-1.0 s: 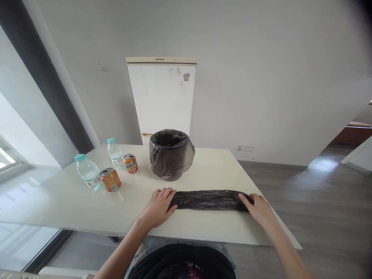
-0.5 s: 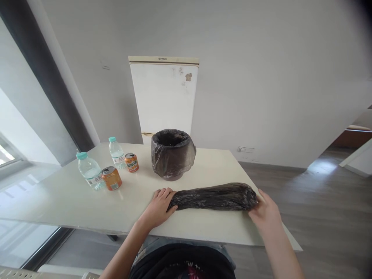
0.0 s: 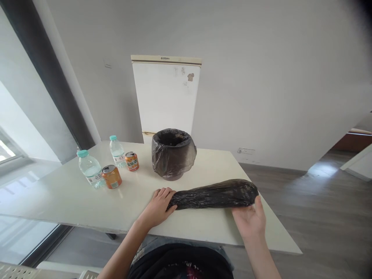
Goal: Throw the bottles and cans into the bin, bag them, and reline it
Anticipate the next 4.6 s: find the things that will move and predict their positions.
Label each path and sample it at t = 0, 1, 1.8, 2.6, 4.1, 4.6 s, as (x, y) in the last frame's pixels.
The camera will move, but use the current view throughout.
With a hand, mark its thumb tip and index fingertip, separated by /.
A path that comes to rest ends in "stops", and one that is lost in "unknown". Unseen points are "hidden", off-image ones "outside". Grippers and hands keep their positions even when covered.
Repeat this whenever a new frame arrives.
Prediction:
folded black trash bag: (212, 195) (201, 197) (190, 195) (182, 199) (180, 198) (178, 196)
left hand: (175, 205)/(178, 194) (175, 204)/(178, 194) (173, 207)/(177, 200) (176, 207)/(181, 190) (165, 200)/(176, 191) (161, 197)/(169, 188)
right hand: (255, 193)/(245, 186) (217, 192)/(217, 175) (180, 210)/(179, 187) (185, 206)/(182, 189) (185, 202)/(185, 190) (189, 200)/(191, 187)

